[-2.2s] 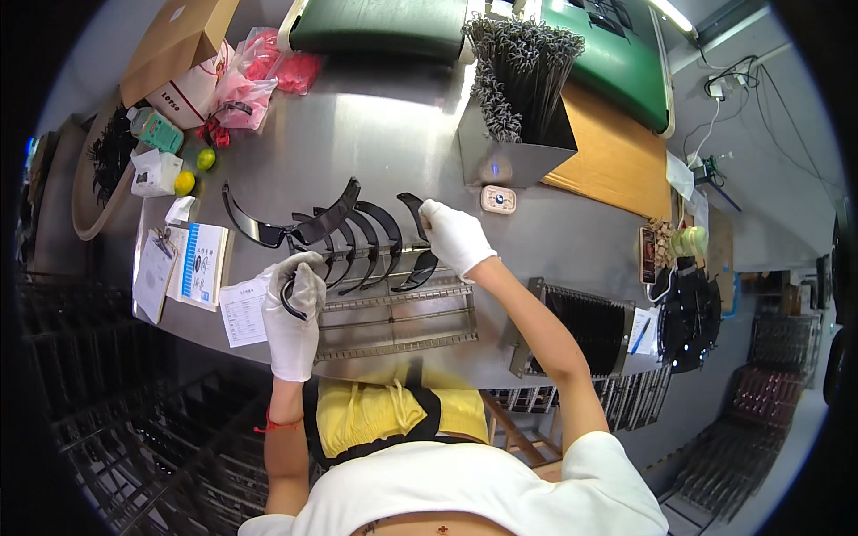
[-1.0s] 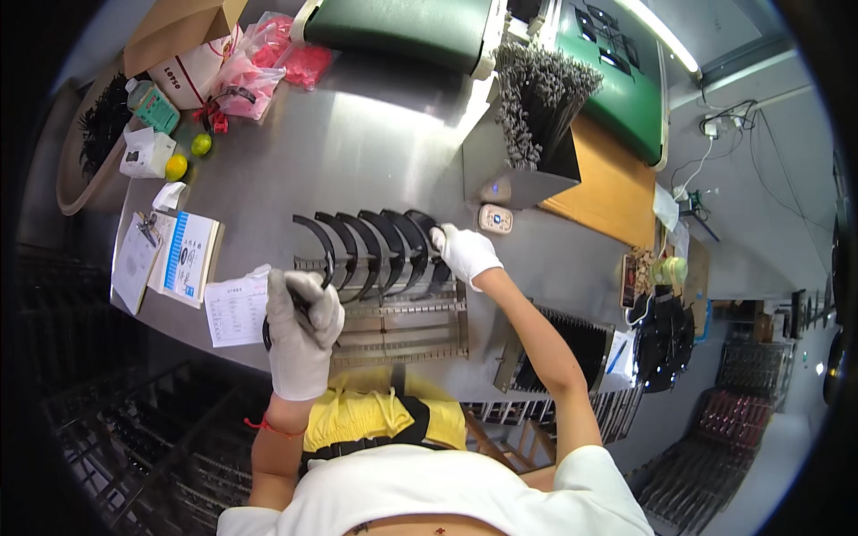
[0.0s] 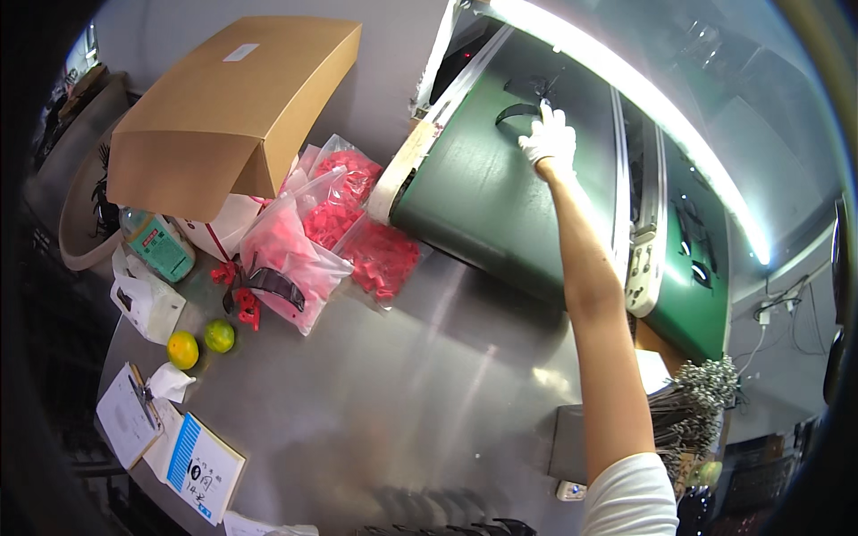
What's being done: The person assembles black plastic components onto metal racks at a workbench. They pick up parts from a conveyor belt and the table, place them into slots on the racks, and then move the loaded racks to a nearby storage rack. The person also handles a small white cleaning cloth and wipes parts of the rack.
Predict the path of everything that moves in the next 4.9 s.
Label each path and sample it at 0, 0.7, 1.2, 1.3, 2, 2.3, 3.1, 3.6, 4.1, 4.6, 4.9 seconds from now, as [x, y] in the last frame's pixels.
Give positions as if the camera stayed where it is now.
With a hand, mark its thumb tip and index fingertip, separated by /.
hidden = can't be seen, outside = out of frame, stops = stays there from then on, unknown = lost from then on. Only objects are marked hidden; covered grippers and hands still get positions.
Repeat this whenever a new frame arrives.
curved black visor lens: [520, 114] outside outside outside [533, 522] [541, 533] stops
curved black visor lens: [526, 84] [285, 490] outside outside outside outside outside outside outside outside outside
small black plastic sprue: [544, 96] outside outside outside hidden hidden hidden hidden hidden hidden hidden
left hand: outside [387, 529]/[358, 490] outside outside outside outside unknown
right hand: [523, 138]/[539, 125] [541, 486]/[552, 450] outside outside/[612, 530] [541, 532]/[550, 509] outside outside outside outside outside outside

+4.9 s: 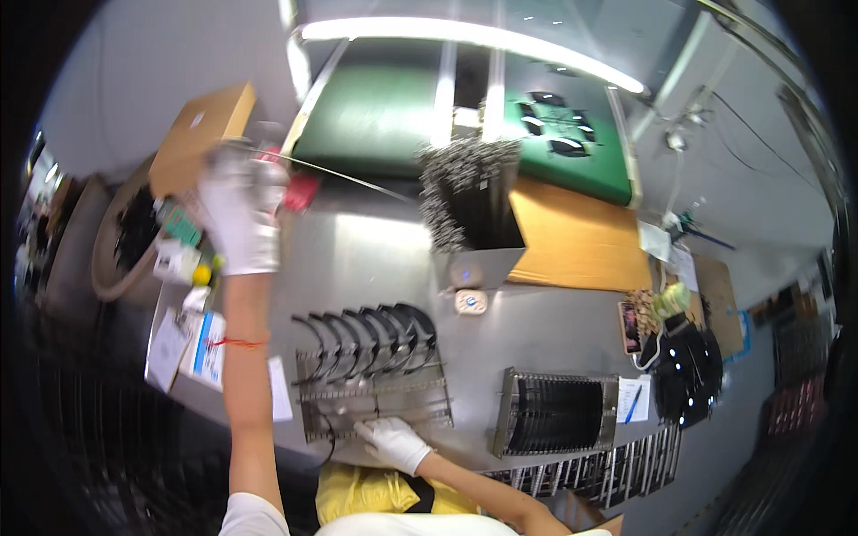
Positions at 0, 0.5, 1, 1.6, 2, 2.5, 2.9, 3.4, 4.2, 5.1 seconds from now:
thin metal rod: [335, 174] [234, 378] [229, 357] [258, 358] [288, 356] [288, 365] [290, 357] [322, 352] hidden hidden
left hand: [249, 150]/[260, 148] [220, 365]/[231, 365] [218, 337]/[227, 338] [246, 343]/[253, 345] [281, 347]/[289, 348] [275, 348]/[282, 351] [281, 347]/[284, 353] [278, 337]/[285, 350] [313, 346]/[315, 352] [319, 358]/[312, 348]
right hand: [368, 446]/[360, 426] [345, 419]/[327, 402] [340, 340]/[324, 324] [343, 340]/[329, 325] [341, 340]/[326, 324] [334, 343]/[322, 323] [331, 348]/[319, 326] [357, 337]/[343, 314] [388, 332]/[375, 311] [438, 301]/[439, 302]

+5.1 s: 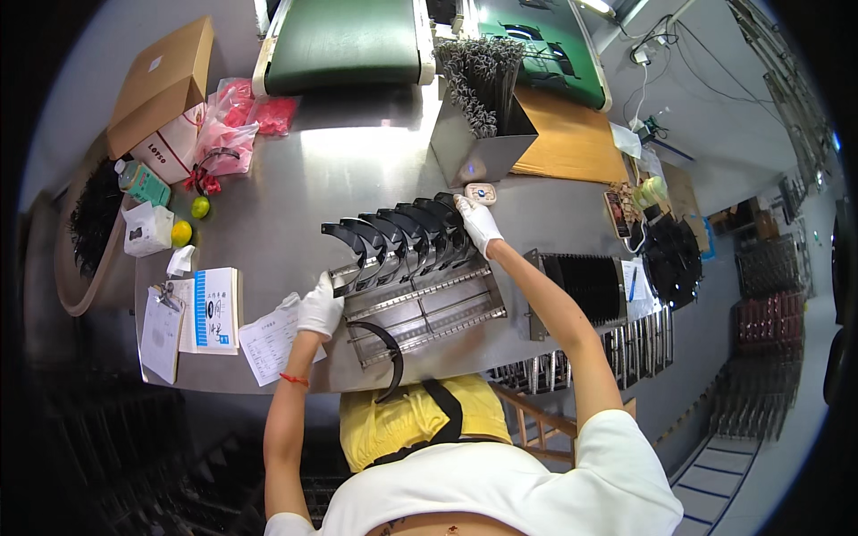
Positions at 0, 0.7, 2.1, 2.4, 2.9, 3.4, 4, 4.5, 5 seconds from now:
black cross-and-ring sprue: [539, 51] [539, 51] [535, 225] [533, 235] [503, 247] [504, 274] [539, 265] [514, 279] [526, 320]
dark shield lens: hidden hidden [630, 243] [611, 259] [615, 287] [598, 287] hidden hidden hidden
dark shield lens: hidden hidden [594, 155] [607, 173] [628, 204] [611, 223] [633, 233] [610, 283] hidden
dark shield lens: hidden hidden [558, 180] [584, 181] [632, 185] [610, 222] [642, 210] [643, 227] [630, 244]
dark shield lens: hidden hidden [608, 293] [617, 301] [637, 321] [618, 351] [638, 302] [646, 279] [633, 268]
left hand: [337, 282]/[325, 274] [266, 288]/[265, 276] [633, 227]/[607, 174] [618, 247]/[610, 210] [636, 251]/[609, 202] [618, 275]/[589, 225] [640, 246]/[646, 237] [636, 242]/[642, 242] [621, 263]/[630, 273]
right hand: [456, 196]/[451, 199] [622, 150]/[619, 146] [624, 243]/[611, 227] [608, 256]/[613, 232] [618, 301]/[616, 301] [602, 303]/[602, 299] [633, 260]/[638, 226] [613, 292]/[610, 283] [636, 277]/[652, 234]

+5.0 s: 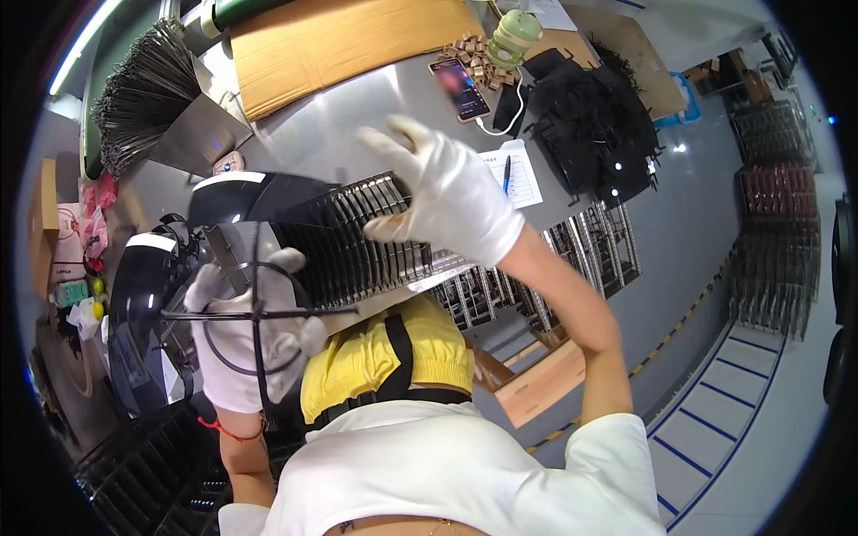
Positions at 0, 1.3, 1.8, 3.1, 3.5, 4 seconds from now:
black cross-and-ring sprue: [256, 316] [164, 281] [216, 304] hidden hidden hidden
dark shield lens: [141, 315] [282, 252] [450, 201] hidden hidden hidden
black cross-and-ring sprue: hidden hidden hidden [609, 135] [590, 120] [472, 162]
left hand: [202, 268]/[280, 247] [187, 245]/[113, 262] [255, 315]/[202, 301] [464, 243]/[464, 203] [453, 249]/[455, 206] [487, 177]/[446, 99]
right hand: [378, 217]/[373, 126] [371, 226]/[380, 161] [458, 223]/[454, 210] [644, 111]/[637, 113] [596, 107]/[596, 108] [520, 125]/[500, 117]

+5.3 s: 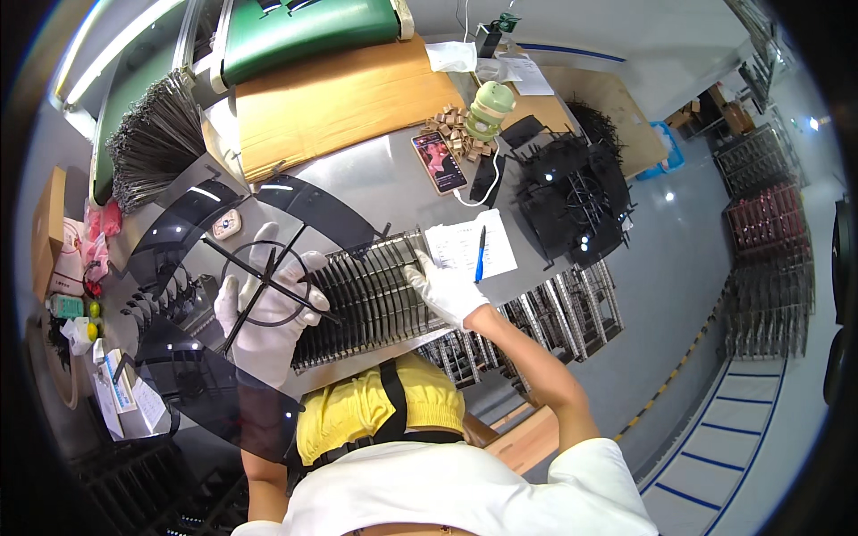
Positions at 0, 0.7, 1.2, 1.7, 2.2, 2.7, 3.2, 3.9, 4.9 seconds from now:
black cross-and-ring sprue: [265, 281] [232, 301] [196, 328] [195, 331] [215, 327] [253, 338] [163, 368] [276, 289] [341, 297]
dark shield lens: [319, 208] [390, 230] [419, 249] [426, 256] [425, 265] hidden hidden hidden hidden
dark shield lens: [172, 230] [255, 265] [205, 272] [204, 282] [211, 265] [240, 243] [439, 224] hidden hidden
dark shield lens: [214, 395] [132, 362] [138, 400] [140, 405] [141, 380] [148, 337] [158, 414] [348, 259] hidden
left hand: [219, 273]/[271, 226] [207, 282]/[258, 269] [161, 318]/[219, 280] [164, 325]/[217, 289] [177, 307]/[242, 285] [210, 291]/[300, 309] [185, 336]/[208, 323] [274, 260]/[234, 246] [360, 329]/[326, 287]
right hand: [410, 274]/[421, 246] [401, 263]/[388, 228] [408, 250]/[411, 211] [428, 236]/[425, 218] [436, 294]/[440, 289] [406, 276]/[418, 231] [442, 260]/[441, 223] [361, 296]/[364, 230] [392, 310]/[384, 294]

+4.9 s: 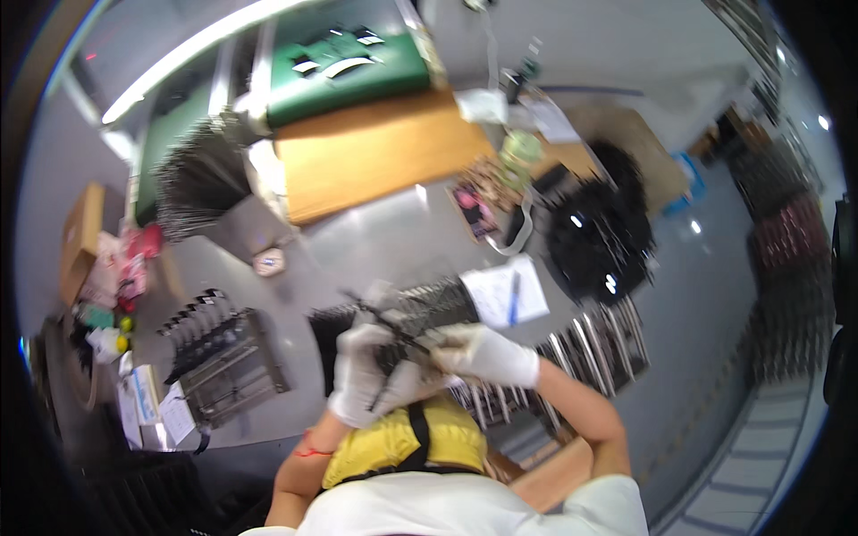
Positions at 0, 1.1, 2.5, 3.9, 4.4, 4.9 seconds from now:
metal rack with dark shield lenses: [395, 328] [403, 344] [364, 347] [386, 316] [396, 294] [391, 313]
thin metal rod: hidden [171, 190] [281, 429] hidden hidden hidden
left hand: [409, 364]/[382, 325] [131, 196]/[137, 191] [248, 433]/[254, 426] [347, 395]/[330, 379] [232, 274]/[234, 269] [168, 238]/[163, 240]
right hand: [437, 349]/[429, 334] [503, 354]/[499, 323] [351, 382]/[318, 364] [472, 331]/[476, 315] [462, 339]/[482, 336] [448, 364]/[474, 363]

